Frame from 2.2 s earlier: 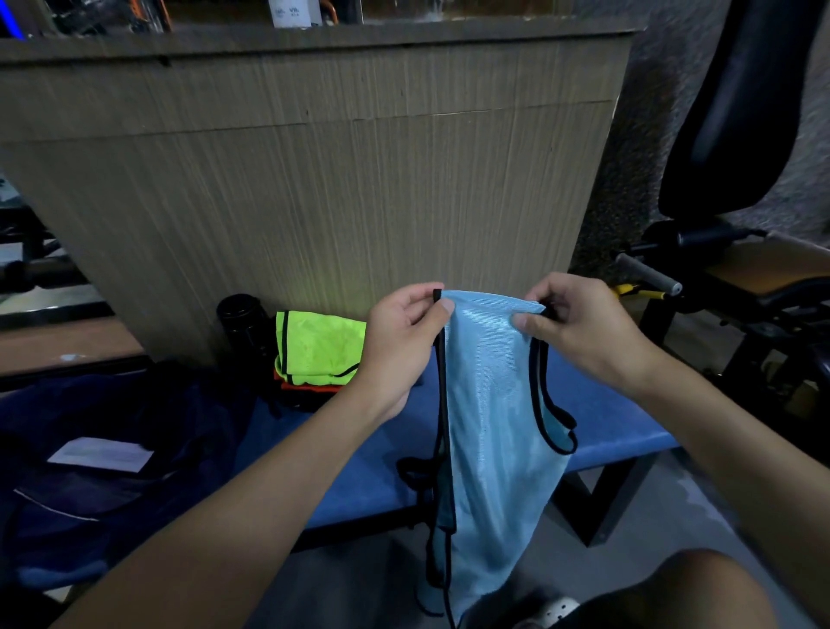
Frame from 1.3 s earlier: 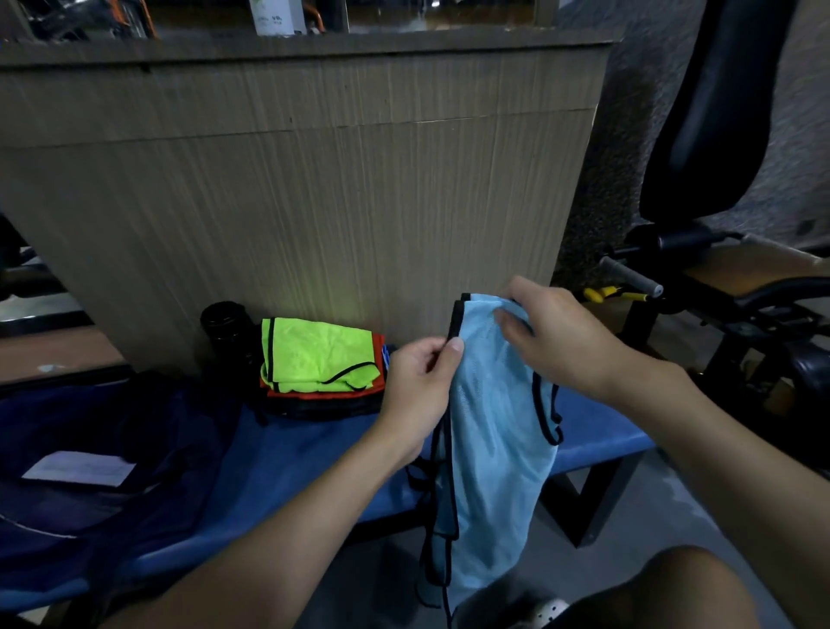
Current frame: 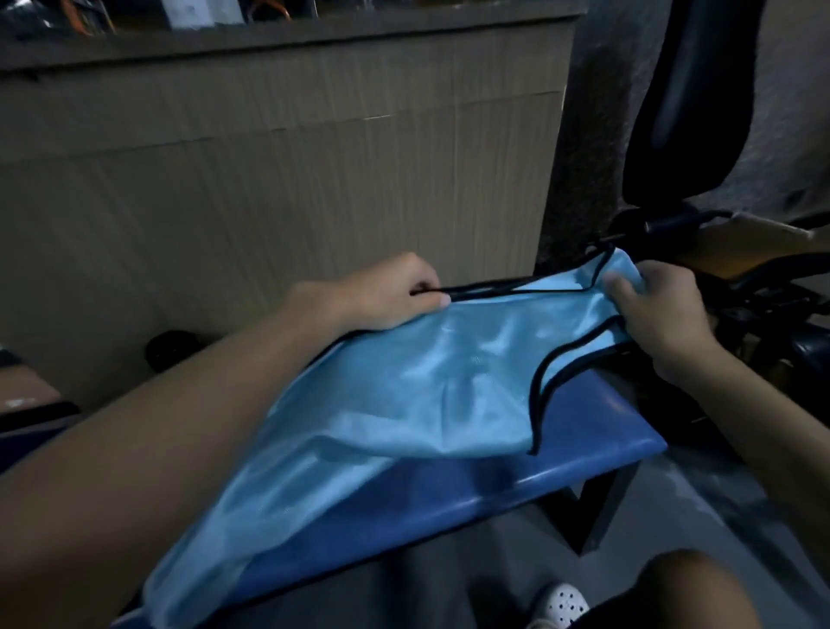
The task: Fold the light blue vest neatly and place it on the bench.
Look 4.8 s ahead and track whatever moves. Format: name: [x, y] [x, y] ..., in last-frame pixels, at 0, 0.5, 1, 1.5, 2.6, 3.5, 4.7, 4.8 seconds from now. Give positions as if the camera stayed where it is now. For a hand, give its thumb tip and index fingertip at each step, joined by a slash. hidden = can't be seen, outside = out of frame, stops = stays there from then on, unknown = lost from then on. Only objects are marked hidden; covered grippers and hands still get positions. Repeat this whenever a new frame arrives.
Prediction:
light blue vest with black trim: [389, 396] [479, 438] [512, 450] [468, 473] [463, 479] [441, 444] [427, 449] [427, 448]
left hand: [447, 299]/[428, 313] [495, 375]/[500, 360] [538, 404]/[536, 384] [515, 418]/[515, 398] [351, 483]/[350, 467] [307, 481]/[304, 477] [319, 467]/[310, 484] [318, 447]/[309, 481]
right hand: [608, 271]/[622, 300] [586, 366]/[601, 366] [561, 387]/[568, 369] [549, 406]/[547, 382] [426, 457]/[410, 434] [354, 470]/[349, 471] [351, 465]/[345, 470] [349, 476]/[342, 475]

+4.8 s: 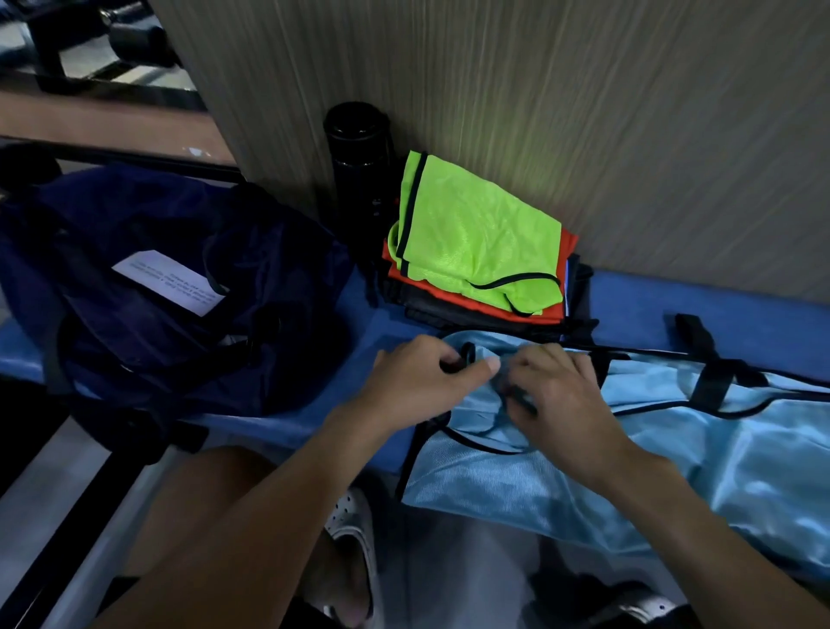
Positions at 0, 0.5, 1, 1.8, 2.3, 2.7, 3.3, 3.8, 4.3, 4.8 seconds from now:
light blue vest with black trim: [674, 447] [681, 447] [681, 441] [695, 436] [700, 431] [720, 432] [690, 452] [716, 441] [719, 436] [711, 443]
left hand: [497, 358]/[462, 388] [475, 385]/[499, 372] [461, 352]/[447, 329] [478, 324]/[445, 355] [505, 342]/[517, 345] [530, 345]/[521, 346] [485, 326]/[512, 324] [540, 357]/[541, 340] [529, 350]/[530, 358] [491, 383]/[484, 352]
right hand: [511, 405]/[506, 401] [512, 395]/[516, 387] [527, 387]/[492, 369] [530, 369]/[555, 378] [526, 352]/[545, 362] [541, 343]/[536, 341] [501, 478]/[502, 461] [549, 357]/[540, 341] [540, 352]/[533, 331] [549, 413]/[540, 411]

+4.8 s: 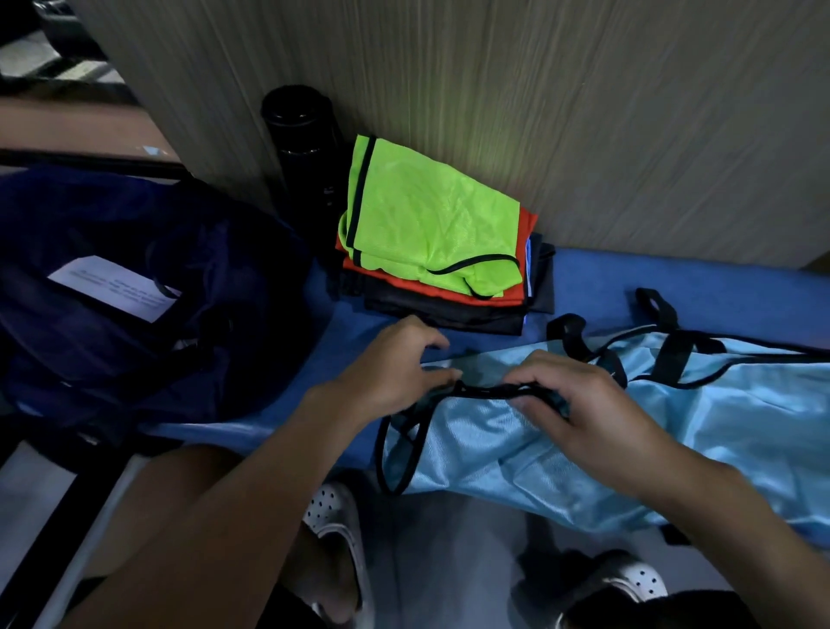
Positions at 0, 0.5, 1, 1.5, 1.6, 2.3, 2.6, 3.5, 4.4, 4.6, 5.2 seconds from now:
light blue vest with black trim: [668, 415] [674, 425] [667, 422] [663, 414] [657, 412] [593, 472] [586, 450] [659, 412] [555, 444] [564, 429] [640, 439]
left hand: [455, 372]/[448, 340] [440, 357]/[434, 364] [424, 355]/[421, 343] [401, 342]/[433, 330] [427, 335]/[434, 340] [394, 343]/[381, 316] [422, 344]/[414, 353] [472, 408]/[476, 351] [480, 407]/[487, 342] [497, 408]/[497, 350] [620, 458]/[648, 408]
right hand: [510, 398]/[501, 397] [522, 419]/[509, 412] [513, 410]/[499, 406] [490, 342]/[469, 334] [477, 339]/[454, 332] [534, 404]/[517, 358] [542, 341]/[544, 347] [532, 391]/[545, 351] [569, 396]/[574, 356] [575, 392]/[579, 358] [738, 403]/[741, 362]

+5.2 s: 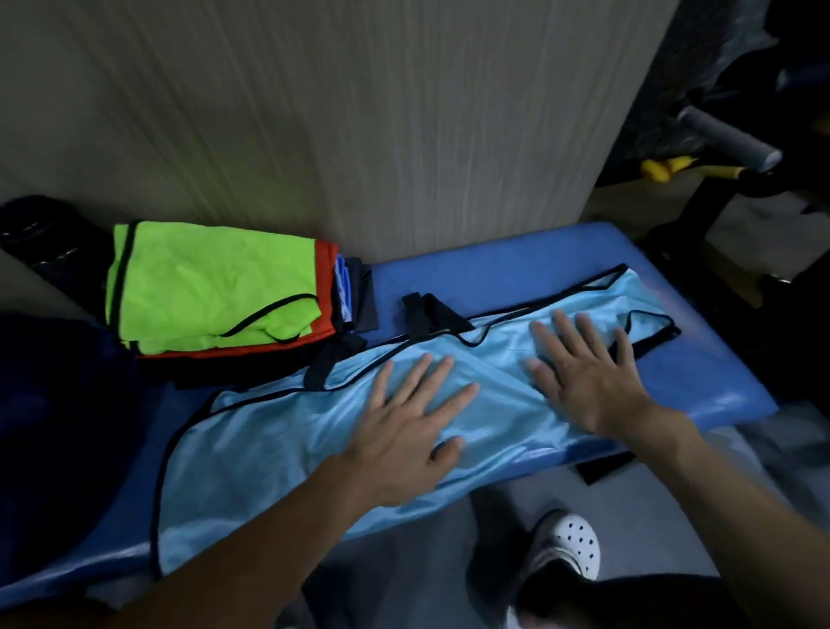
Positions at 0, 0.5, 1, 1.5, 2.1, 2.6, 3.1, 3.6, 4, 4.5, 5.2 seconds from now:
light blue vest with black trim: [473, 415] [457, 432] [467, 406] [490, 407] [487, 401] [484, 390] [475, 388] [401, 432] [410, 444] [408, 465] [350, 470]
left hand: [457, 439]/[471, 385] [527, 334]/[511, 313] [532, 303]/[530, 312] [627, 299]/[614, 287] [646, 292]/[657, 264] [622, 293]/[635, 282] [616, 277]/[625, 272] [444, 339]/[466, 338] [508, 364]/[514, 321] [471, 361]/[483, 337] [217, 541]/[221, 544]
right hand: [535, 356]/[537, 318] [630, 323]/[671, 308] [701, 316]/[685, 315] [678, 311]/[680, 321] [666, 319]/[683, 325] [672, 318]/[678, 329] [669, 314]/[670, 305] [508, 421]/[491, 395] [539, 379]/[546, 350] [537, 367]/[539, 347] [213, 435]/[175, 395]

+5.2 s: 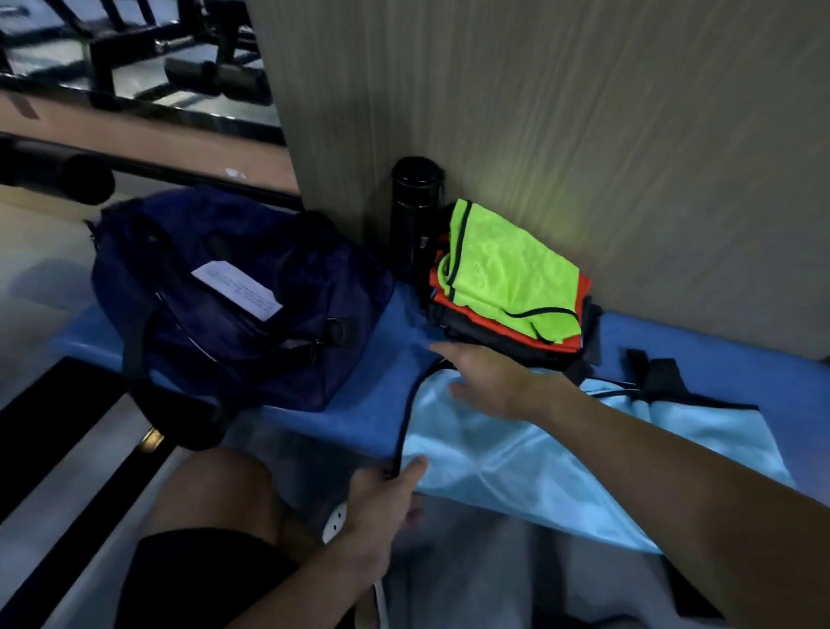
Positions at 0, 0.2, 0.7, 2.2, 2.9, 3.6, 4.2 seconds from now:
light blue vest with black trim: [558, 467] [537, 464] [566, 470] [606, 478] [626, 470] [729, 443] [708, 453]
left hand: [425, 463]/[422, 467] [413, 464]/[411, 471] [420, 445]/[416, 467] [692, 442]/[731, 417] [731, 425]/[737, 411] [621, 370]/[663, 378] [691, 423]/[718, 396]
right hand: [454, 383]/[432, 339] [452, 371]/[427, 340] [478, 357]/[466, 349] [750, 483]/[763, 501] [784, 493]/[794, 508] [685, 491]/[670, 469] [685, 500]/[717, 476]

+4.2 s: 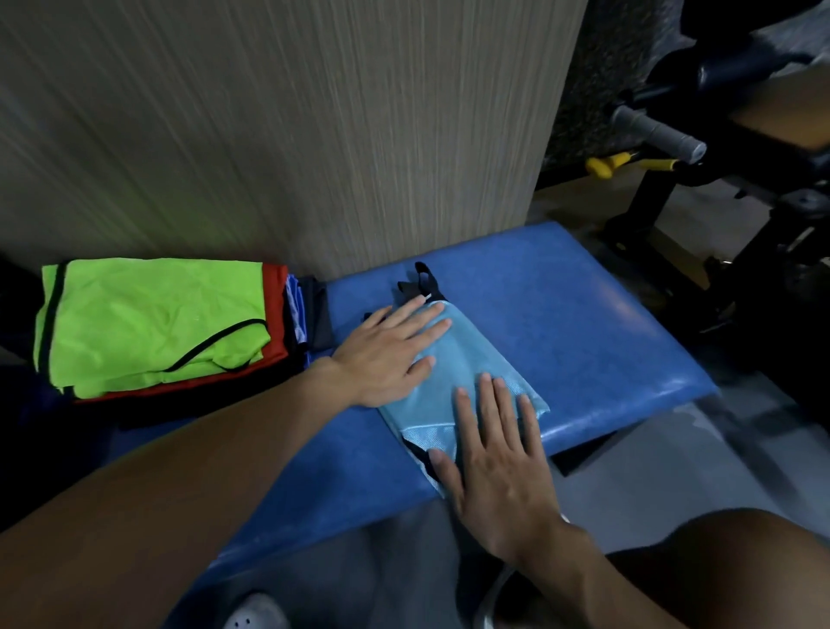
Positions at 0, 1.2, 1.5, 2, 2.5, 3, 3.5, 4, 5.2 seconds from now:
light blue vest with black trim: [451, 379] [462, 381] [449, 379] [449, 381] [447, 380] [450, 382] [444, 390] [441, 378] [163, 313]
left hand: [432, 356]/[446, 315] [439, 362]/[445, 318] [425, 369]/[430, 324] [424, 382]/[431, 335] [418, 379]/[427, 336] [419, 381]/[425, 338] [416, 370]/[400, 303] [388, 361]/[371, 305] [133, 315]/[129, 273]
right hand: [437, 445]/[466, 395] [521, 382]/[544, 356] [484, 407]/[515, 369] [497, 431]/[523, 432] [500, 451]/[511, 435] [511, 406]/[531, 382] [497, 361]/[525, 320] [511, 333]/[521, 332] [171, 319]/[187, 277]

